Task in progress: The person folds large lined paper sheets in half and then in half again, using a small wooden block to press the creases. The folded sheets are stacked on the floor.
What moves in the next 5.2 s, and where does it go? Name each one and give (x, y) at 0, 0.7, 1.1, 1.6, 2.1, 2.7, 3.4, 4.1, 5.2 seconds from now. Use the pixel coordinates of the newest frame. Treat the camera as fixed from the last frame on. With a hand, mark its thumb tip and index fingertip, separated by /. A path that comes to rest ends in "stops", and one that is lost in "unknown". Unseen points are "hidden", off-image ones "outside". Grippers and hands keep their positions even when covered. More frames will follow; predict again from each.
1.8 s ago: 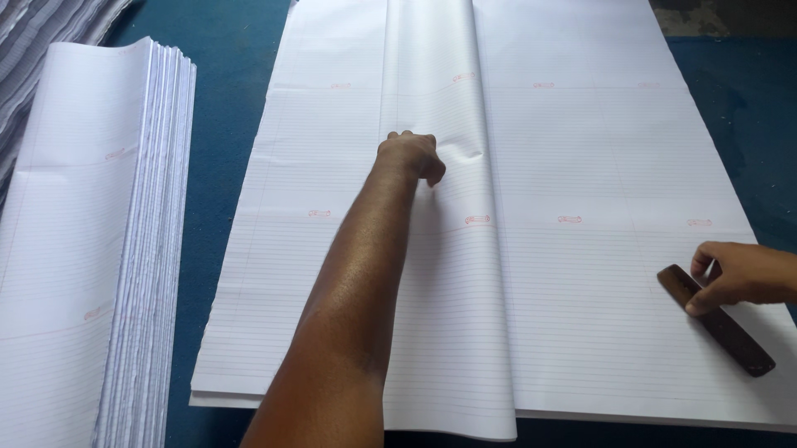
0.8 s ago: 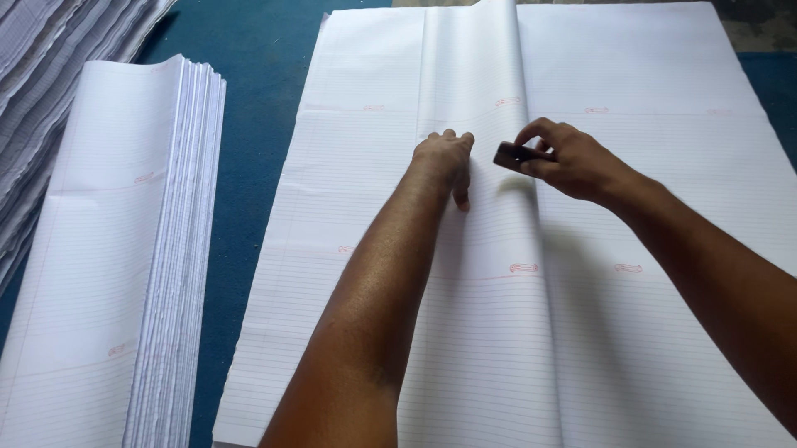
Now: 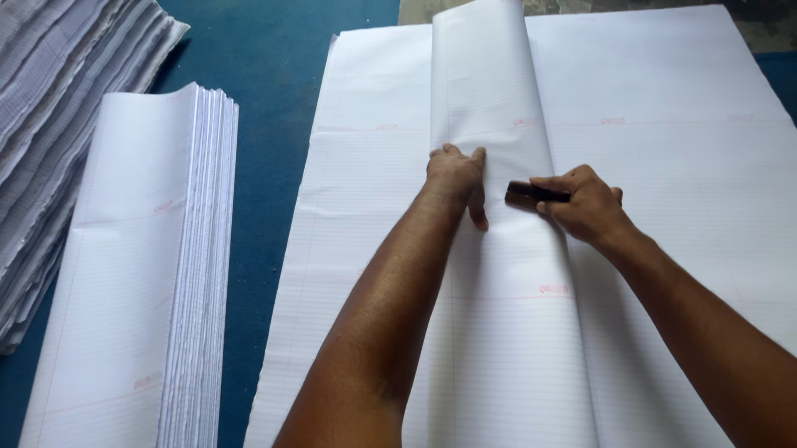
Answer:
dark wooden block: (548, 197) (544, 166) (538, 134) (529, 105) (523, 78) (516, 54) (520, 31) (519, 21) (527, 70)
folded lined paper sheet: (501, 230) (502, 224) (499, 225) (496, 221) (493, 214) (493, 209) (494, 200) (490, 197) (499, 213)
left hand: (486, 231)/(478, 148) (488, 228)/(485, 143) (479, 231)/(485, 147) (478, 236)/(478, 152) (475, 239)/(473, 155) (455, 237)/(477, 167) (457, 229)/(475, 165) (469, 231)/(473, 165) (475, 224)/(470, 163)
right hand: (538, 211)/(533, 186) (533, 180)/(528, 159) (532, 153)/(527, 132) (524, 125)/(521, 105) (518, 100)/(516, 79) (512, 74)/(511, 56) (516, 47)/(516, 27) (519, 39)/(522, 20) (526, 89)/(522, 70)

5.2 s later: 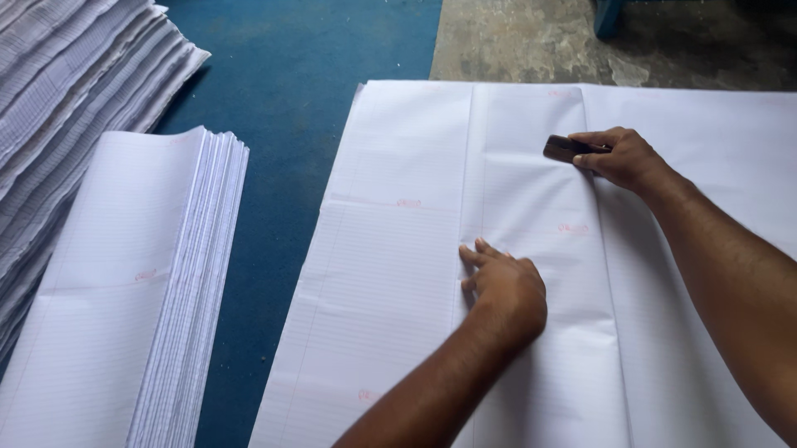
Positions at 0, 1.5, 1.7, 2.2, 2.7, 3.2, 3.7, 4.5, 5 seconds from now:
dark wooden block: (583, 152) (595, 277) (599, 291) (598, 299) (595, 301) (600, 341) (608, 411) outside outside
folded lined paper sheet: (538, 324) (531, 349) (537, 358) (536, 359) (527, 357) (532, 369) (531, 359) (536, 374) (537, 427)
left hand: (507, 335)/(506, 253) (517, 350)/(476, 281) (519, 351)/(455, 300) (448, 385)/(442, 389) (433, 385)/(435, 379) (436, 389)/(434, 384) (438, 377)/(433, 373) (437, 420)/(433, 414) outside
right hand: (575, 163)/(571, 140) (582, 291)/(578, 262) (585, 308)/(578, 277) (585, 316)/(579, 284) (584, 317)/(578, 285) (589, 359)/(580, 324) (592, 431)/(586, 390) outside outside

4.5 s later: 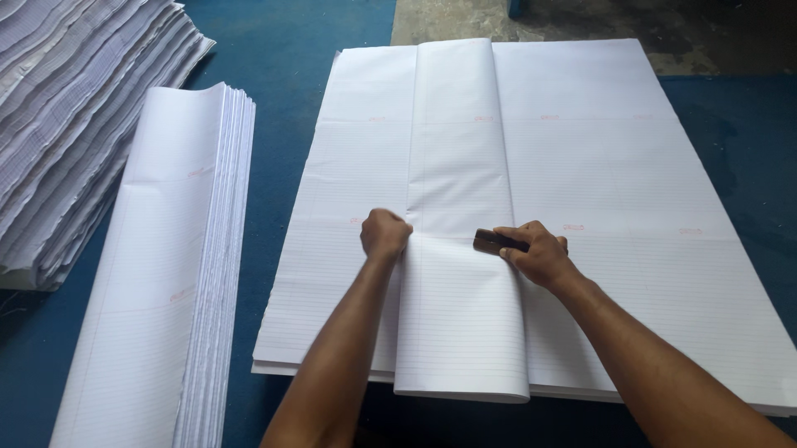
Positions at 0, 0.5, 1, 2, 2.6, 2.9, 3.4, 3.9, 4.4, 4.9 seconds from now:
dark wooden block: (509, 244) (505, 242) (505, 243) (509, 256) (511, 286) (513, 306) (514, 341) (517, 367) (517, 378) (517, 386)
left hand: (407, 230)/(404, 229) (405, 272)/(395, 277) (390, 277)/(392, 277) (402, 276)/(389, 274) (395, 273)/(387, 268) stops
right hand: (500, 254)/(495, 235) (497, 253)/(494, 233) (498, 254)/(494, 234) (500, 266)/(497, 246) (502, 300)/(497, 279) (504, 321)/(497, 298) (505, 356)/(498, 329) (510, 385)/(499, 356) (513, 393)/(494, 365) (516, 397)/(492, 370)

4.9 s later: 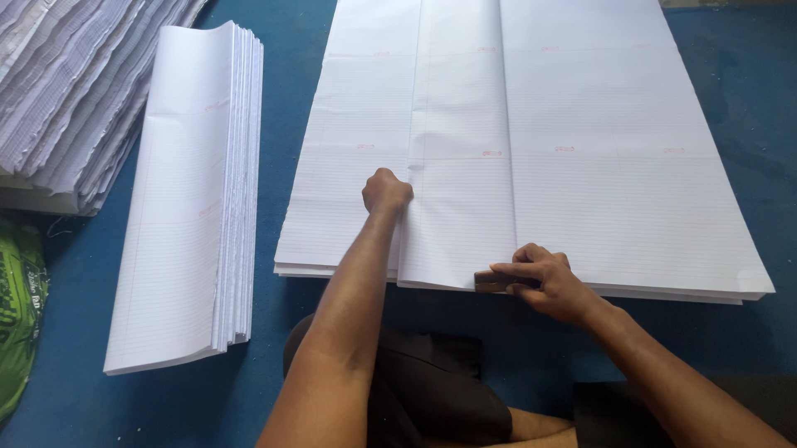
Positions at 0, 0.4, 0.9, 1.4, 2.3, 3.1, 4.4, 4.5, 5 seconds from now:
dark wooden block: (509, 281) (510, 268) (508, 216) (506, 182) (507, 242) (509, 274) (759, 226) (758, 230) (751, 243)
right hand: (508, 291)/(488, 270) (507, 281)/(495, 260) (500, 229)/(495, 209) (497, 191)/(500, 173) (500, 254)/(492, 234) (502, 284)/(489, 264) (765, 227)/(769, 213) (762, 233)/(766, 215) (752, 229)/(771, 214)

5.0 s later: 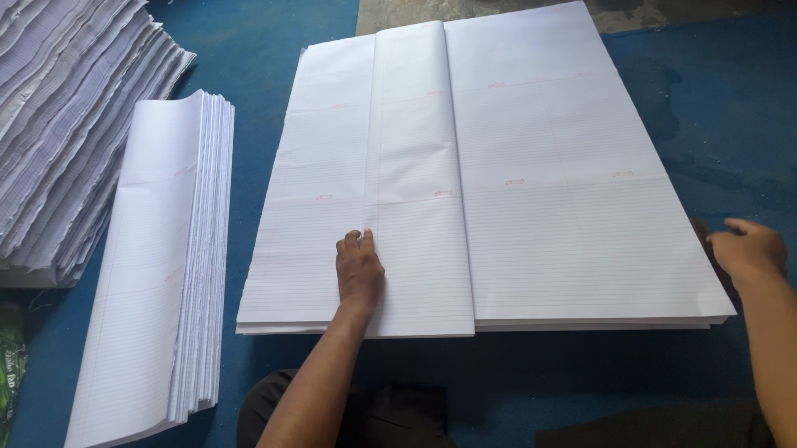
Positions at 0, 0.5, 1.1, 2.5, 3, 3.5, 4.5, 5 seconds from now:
folded lined paper sheet: (415, 163) (412, 162) (409, 164) (367, 164) (339, 185) (342, 187) (252, 189) (155, 210)
left hand: (367, 250)/(365, 231) (407, 226)/(404, 220) (463, 209)/(440, 182) (345, 137)/(343, 139) (299, 192)/(301, 192) (317, 220)/(304, 220) (219, 207)/(204, 195) (126, 232)/(106, 226)
right hand: (716, 244)/(732, 227) (617, 210)/(622, 187) (575, 219)/(575, 200) (396, 229)/(400, 250) (371, 253)/(390, 263) (375, 248)/(393, 257) (273, 247)/(288, 227) (178, 271)/(198, 247)

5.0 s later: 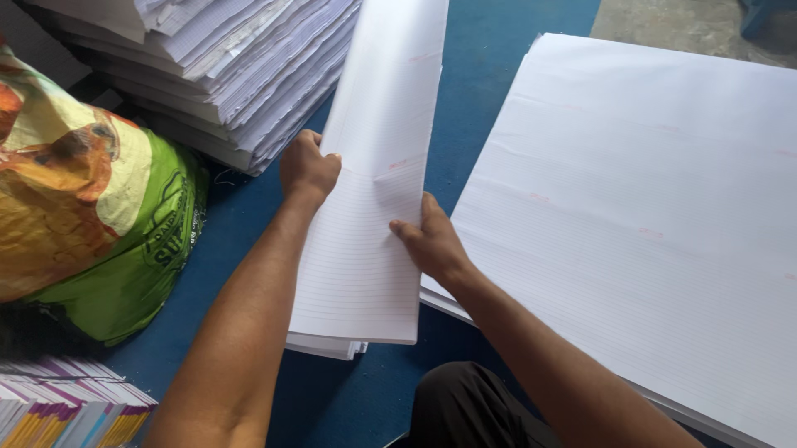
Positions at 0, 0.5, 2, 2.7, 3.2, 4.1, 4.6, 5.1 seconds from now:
folded lined paper sheet: (380, 149) (344, 179) (356, 184) (356, 188) (348, 198) stops
left hand: (338, 158)/(321, 145) (312, 180)/(297, 168) (325, 219)/(305, 232) (323, 228)/(295, 231) (367, 197)/(359, 179) (612, 288)/(610, 271) (732, 350)/(726, 339) outside
right hand: (391, 221)/(406, 202) (356, 239)/(373, 224) (354, 254)/(387, 261) (357, 265)/(394, 261) (405, 246)/(418, 236) (665, 328)/(663, 318) outside outside

